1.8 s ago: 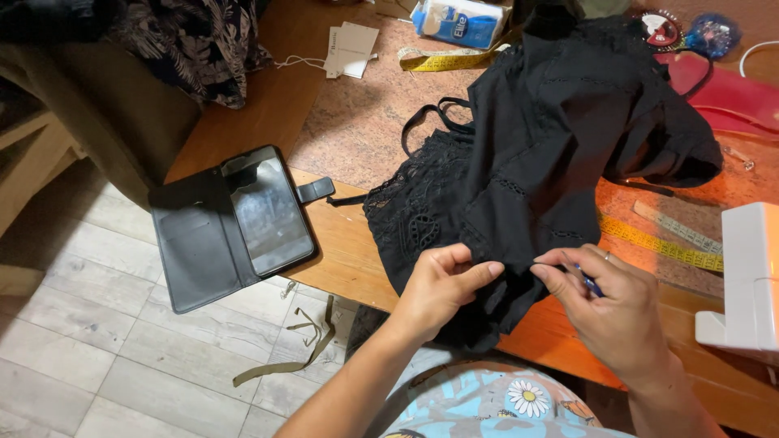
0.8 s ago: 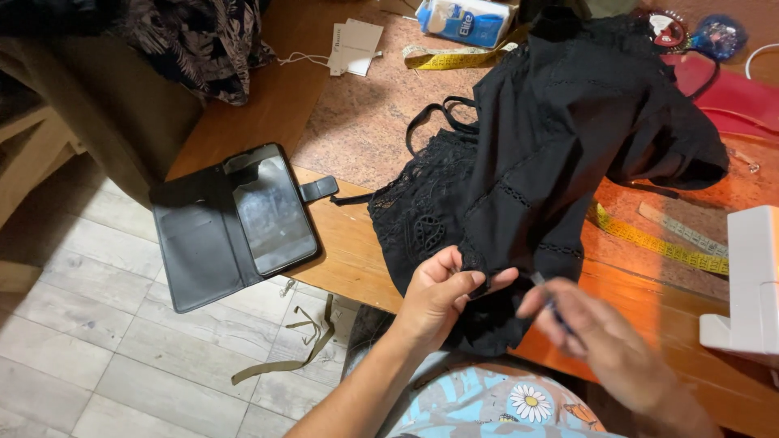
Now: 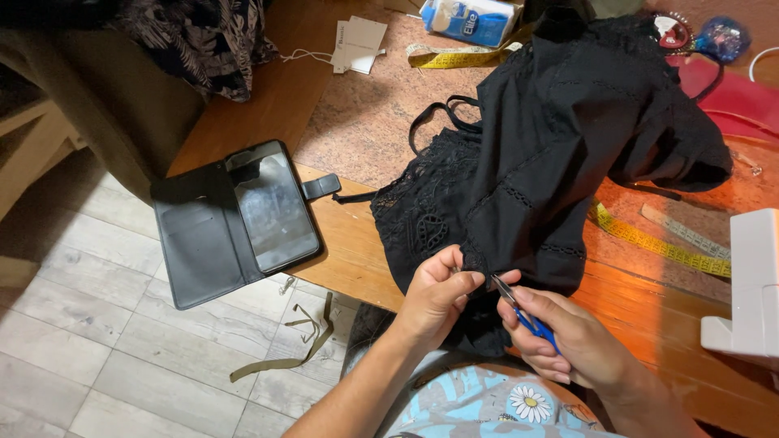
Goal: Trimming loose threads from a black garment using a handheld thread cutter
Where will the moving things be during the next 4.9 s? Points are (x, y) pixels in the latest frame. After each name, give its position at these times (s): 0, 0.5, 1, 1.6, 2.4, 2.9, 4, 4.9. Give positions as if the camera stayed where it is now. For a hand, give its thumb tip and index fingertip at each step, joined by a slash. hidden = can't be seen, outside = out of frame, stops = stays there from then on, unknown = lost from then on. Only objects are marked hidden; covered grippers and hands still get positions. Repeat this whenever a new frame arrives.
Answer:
blue thread snips: (526, 315) (525, 314) (523, 312) (522, 312) (519, 311) (517, 311) stops
left hand: (484, 278)/(464, 280) (483, 277)/(464, 280) (484, 277)/(465, 277) (483, 276)/(463, 281) (473, 284)/(465, 278) (471, 284)/(461, 280) (467, 289)/(462, 285) (459, 286)/(457, 281)
right hand: (515, 291)/(511, 326) (515, 289)/(511, 325) (511, 288)/(510, 321) (508, 286)/(510, 319) (508, 286)/(506, 322) (505, 284)/(503, 319) (506, 282)/(503, 318) (499, 280)/(497, 317)

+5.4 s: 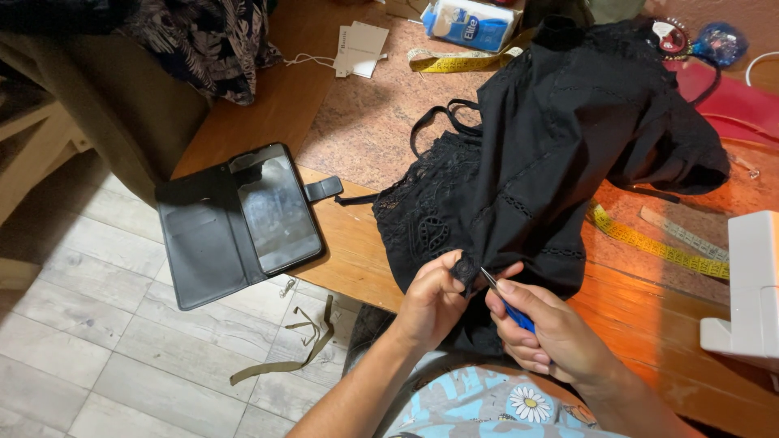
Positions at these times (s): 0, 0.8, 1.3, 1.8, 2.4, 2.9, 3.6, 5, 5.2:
black lace-trimmed garment: (544, 174) (544, 175) (544, 175) (545, 174) (545, 175) (544, 175) (545, 175) (556, 170) (562, 173)
blue thread snips: (511, 309) (511, 310) (511, 309) (510, 309) (508, 307) (509, 304) (509, 304) (591, 262) (623, 278)
left hand: (465, 290)/(463, 286) (460, 291)/(456, 293) (460, 291)/(455, 292) (461, 294)/(463, 297) (450, 294)/(454, 289) (452, 297)/(463, 293) (454, 299)/(480, 300) (519, 284)/(516, 264) (538, 241)/(541, 248)
right hand: (498, 282)/(500, 318) (500, 284)/(499, 319) (499, 282)/(498, 317) (496, 280)/(499, 315) (498, 279)/(498, 316) (497, 276)/(496, 312) (497, 276)/(496, 312) (549, 261)/(557, 258) (582, 277)/(590, 271)

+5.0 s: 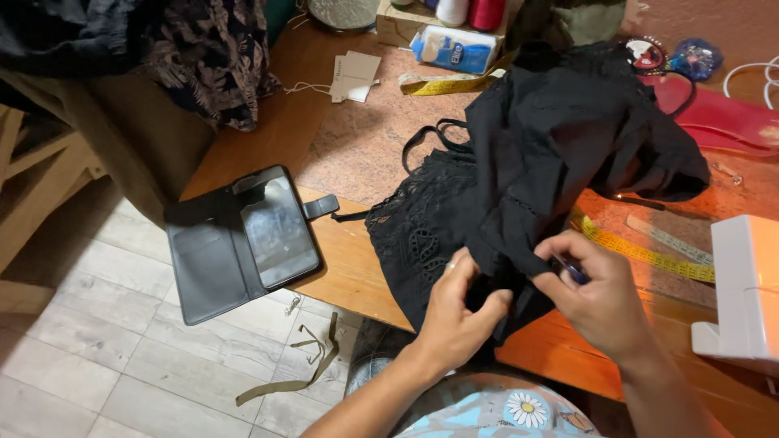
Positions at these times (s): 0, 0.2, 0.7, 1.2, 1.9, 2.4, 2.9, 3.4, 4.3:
blue thread snips: (571, 269) (602, 283) (561, 299) (561, 290) (557, 291) (555, 291) (506, 312) stops
left hand: (502, 291)/(498, 272) (519, 249)/(522, 256) (489, 257)/(479, 247) (478, 265)/(473, 267) (472, 278)/(474, 275) (472, 277)/(446, 287) (467, 281)/(468, 276) (469, 283)/(465, 283) (468, 285)/(462, 285)
right hand: (533, 268)/(539, 266) (563, 283)/(570, 277) (536, 300)/(530, 284) (521, 290)/(525, 277) (560, 277)/(527, 280) (516, 304)/(526, 297) (497, 287)/(491, 320) (496, 285)/(490, 318) (492, 282)/(492, 315)

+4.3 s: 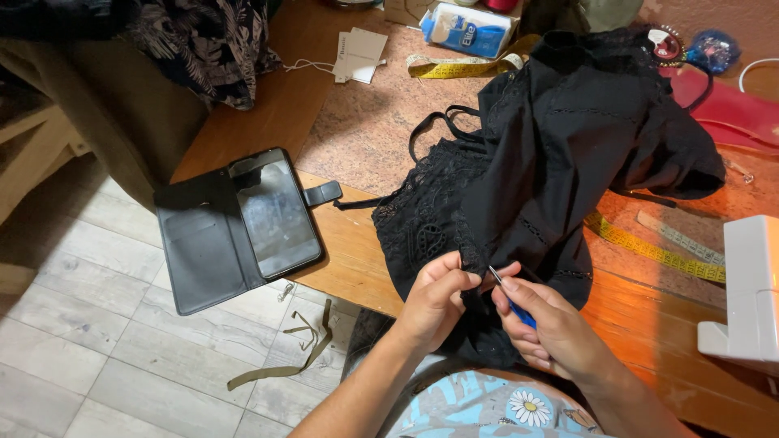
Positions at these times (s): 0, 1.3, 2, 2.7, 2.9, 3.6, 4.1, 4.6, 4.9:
left hand: (481, 280)/(475, 281) (472, 285)/(475, 282) (467, 285)/(469, 284) (468, 283)/(472, 288) (468, 283)/(472, 288) (464, 286)/(453, 288) (465, 287)/(470, 293) (465, 288)/(475, 293) (465, 288)/(478, 292)

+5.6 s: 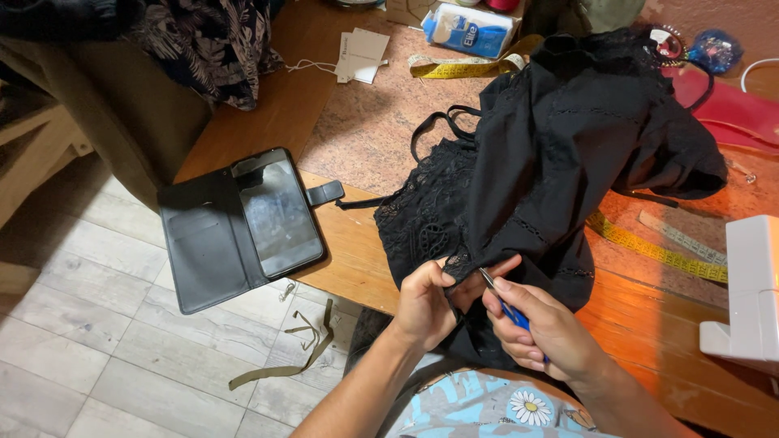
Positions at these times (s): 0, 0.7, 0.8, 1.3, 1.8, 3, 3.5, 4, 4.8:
black lace-trimmed garment: (544, 183) (545, 183) (544, 183) (544, 183) (543, 183) (577, 184) (566, 190) stops
blue thread snips: (509, 309) (506, 307) (506, 307) (506, 307) (506, 306) (669, 285) (610, 283) (572, 291) (615, 308)
left hand: (453, 284)/(483, 286) (453, 285)/(467, 286) (455, 285)/(474, 289) (454, 287)/(476, 289) (458, 290)/(489, 300) (592, 261)/(556, 266) (539, 281)/(510, 292) (516, 305)/(491, 295) (488, 281)/(477, 288)
right hand: (496, 278)/(498, 315) (493, 276)/(494, 311) (493, 277)/(495, 311) (492, 276)/(494, 311) (493, 275)/(496, 312) (639, 276)/(647, 269) (575, 280)/(572, 274) (564, 288)/(561, 275) (570, 301)/(572, 294)

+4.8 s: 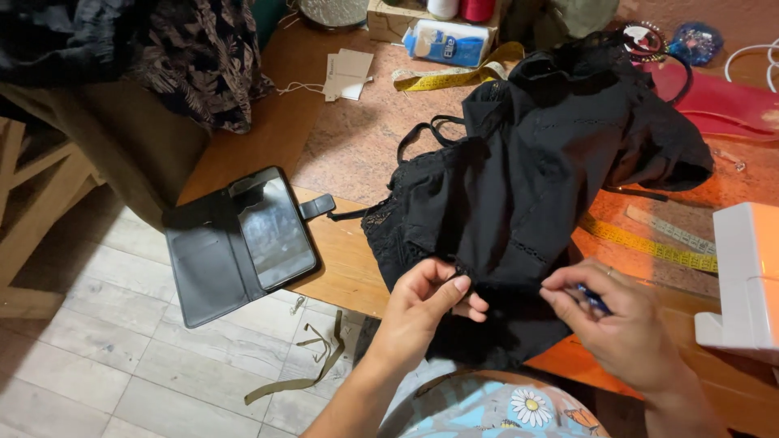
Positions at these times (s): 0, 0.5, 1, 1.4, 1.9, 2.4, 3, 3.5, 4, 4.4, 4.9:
blue thread snips: (589, 299) (576, 310) (515, 341) (511, 337) (508, 335) (506, 335) (511, 333) (501, 336) (497, 333) (499, 337) (494, 334)
left hand: (466, 280)/(456, 288) (457, 299)/(444, 298) (458, 297)/(452, 298) (460, 299)/(449, 303) (458, 300)/(447, 303) (459, 301)/(448, 303) (445, 312)/(428, 316) (444, 312)/(429, 321) (445, 316)/(432, 323) (433, 325)/(428, 329) (436, 329)/(438, 335)
right hand: (547, 295)/(548, 288) (537, 321)/(536, 308) (501, 312)/(500, 350) (498, 309)/(496, 345) (497, 308)/(495, 342) (491, 307)/(494, 343) (499, 306)/(497, 341) (486, 308)/(487, 345) (482, 306)/(490, 342) (483, 311)/(489, 346) (480, 309)/(483, 343)

